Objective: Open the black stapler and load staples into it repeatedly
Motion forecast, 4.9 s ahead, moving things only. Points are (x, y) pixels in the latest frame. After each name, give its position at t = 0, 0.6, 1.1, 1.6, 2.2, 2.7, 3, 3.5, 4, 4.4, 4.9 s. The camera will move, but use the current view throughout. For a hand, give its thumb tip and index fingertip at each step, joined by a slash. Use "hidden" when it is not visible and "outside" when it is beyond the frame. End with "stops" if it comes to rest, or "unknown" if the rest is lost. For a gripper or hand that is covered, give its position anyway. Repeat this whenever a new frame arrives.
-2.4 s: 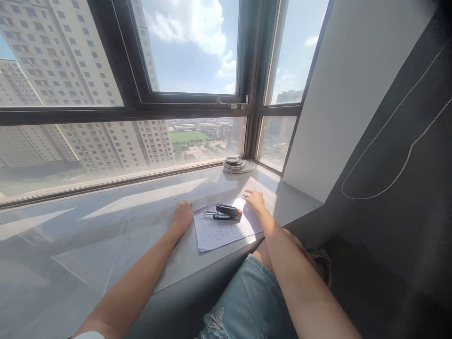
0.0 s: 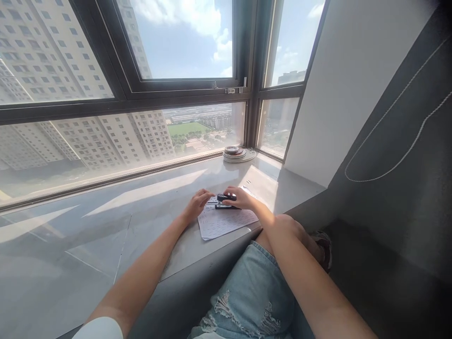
left hand: (210, 198)/(216, 197) (212, 202)/(213, 202) (213, 203)/(212, 203) (213, 203)/(213, 201) (213, 204)/(213, 201) (212, 204)/(212, 201) (212, 204)/(212, 201) (213, 204)/(212, 201) (210, 198)/(209, 197) (209, 196)/(207, 197) (212, 201)/(212, 199)

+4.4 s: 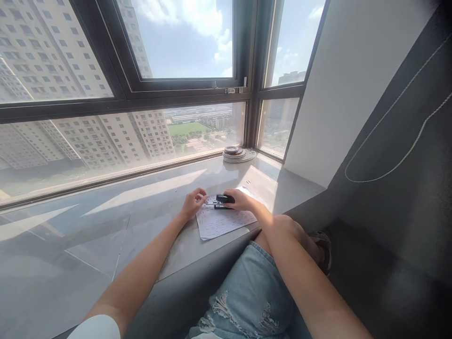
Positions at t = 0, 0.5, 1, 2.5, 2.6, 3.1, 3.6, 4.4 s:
black stapler with orange button: (226, 202) (226, 202) (226, 202) (222, 207) (223, 206) (223, 207) (229, 205) (248, 198)
stack of handwritten paper sheets: (225, 216) (225, 216) (225, 216) (225, 216) (225, 216) (225, 216) (234, 213) (252, 204)
left hand: (208, 196)/(206, 197) (211, 201)/(210, 199) (214, 205)/(211, 200) (217, 210)/(213, 200) (217, 209)/(213, 201) (209, 196)/(210, 196) (205, 192)/(205, 194) (205, 193)/(205, 195)
right hand: (224, 205)/(226, 201) (224, 206)/(228, 202) (223, 207)/(227, 203) (220, 213)/(223, 208) (220, 212)/(222, 207) (222, 213)/(225, 208) (232, 211)/(233, 207) (252, 204)/(248, 199)

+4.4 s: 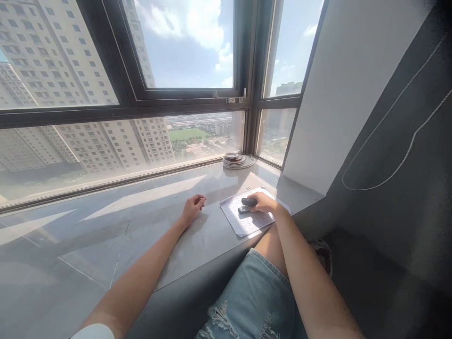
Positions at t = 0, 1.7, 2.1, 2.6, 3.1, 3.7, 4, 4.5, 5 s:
black stapler with orange button: (249, 204) (246, 208) (230, 213) (202, 230) (198, 232) (210, 225) (206, 228) (190, 236) (214, 221)
stack of handwritten paper sheets: (253, 211) (243, 214) (227, 223) (198, 240) (195, 242) (210, 234) (206, 237) (193, 244) (218, 228)
left hand: (206, 198)/(206, 201) (205, 198)/(206, 200) (192, 193)/(194, 195) (153, 194)/(151, 195) (152, 195)/(150, 196) (155, 195)/(153, 196) (155, 196)/(153, 196) (155, 196)/(152, 197) (158, 195)/(157, 195)
right hand: (252, 210)/(248, 205) (245, 196)/(241, 195) (230, 201)/(226, 199) (201, 212)/(196, 210) (198, 213)/(196, 210) (213, 205)/(211, 201) (206, 207)/(204, 201) (190, 213)/(191, 204) (218, 203)/(222, 195)

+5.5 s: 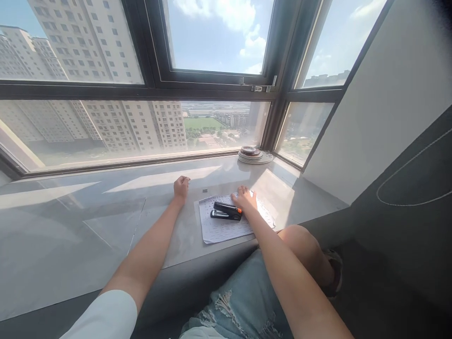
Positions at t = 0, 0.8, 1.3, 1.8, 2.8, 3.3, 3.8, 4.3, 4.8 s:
black stapler with orange button: (227, 211) (227, 209) (227, 209) (228, 209) (229, 206) stops
left hand: (190, 180)/(190, 181) (215, 185)/(213, 193) (219, 197)/(220, 200) (219, 193)/(219, 197) (215, 189)/(216, 192) (204, 190)/(205, 189) (192, 190)/(195, 187) (193, 192)/(196, 190) (208, 188)/(211, 191)
right hand: (234, 193)/(239, 187) (237, 192)/(243, 187) (237, 201)/(240, 190) (230, 206)/(227, 194) (234, 212)/(236, 208) (233, 211)/(235, 207) (230, 207)/(228, 197) (230, 207)/(229, 198) (245, 186)/(241, 189)

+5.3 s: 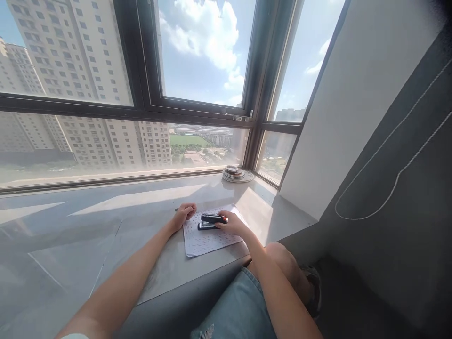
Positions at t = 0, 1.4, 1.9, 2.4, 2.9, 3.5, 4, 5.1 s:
left hand: (194, 211)/(192, 214) (199, 205)/(208, 209) stops
right hand: (217, 225)/(218, 219) (221, 213)/(220, 218) (222, 215)/(220, 218) (223, 218)/(219, 217) stops

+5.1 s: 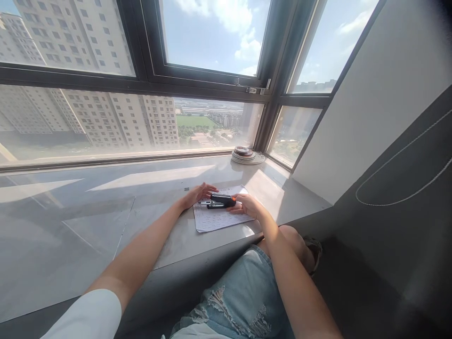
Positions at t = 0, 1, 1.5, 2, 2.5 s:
black stapler with orange button: (222, 201) (222, 201) (222, 202) (228, 191) (230, 185)
left hand: (206, 182)/(217, 190) (206, 183)/(217, 190) (206, 182)/(217, 189) (200, 176)/(211, 180) (204, 181)/(217, 191)
right hand: (232, 200)/(229, 198) (228, 206)/(224, 196) (228, 208)/(226, 198) (233, 196)/(233, 189) (239, 191)/(235, 185)

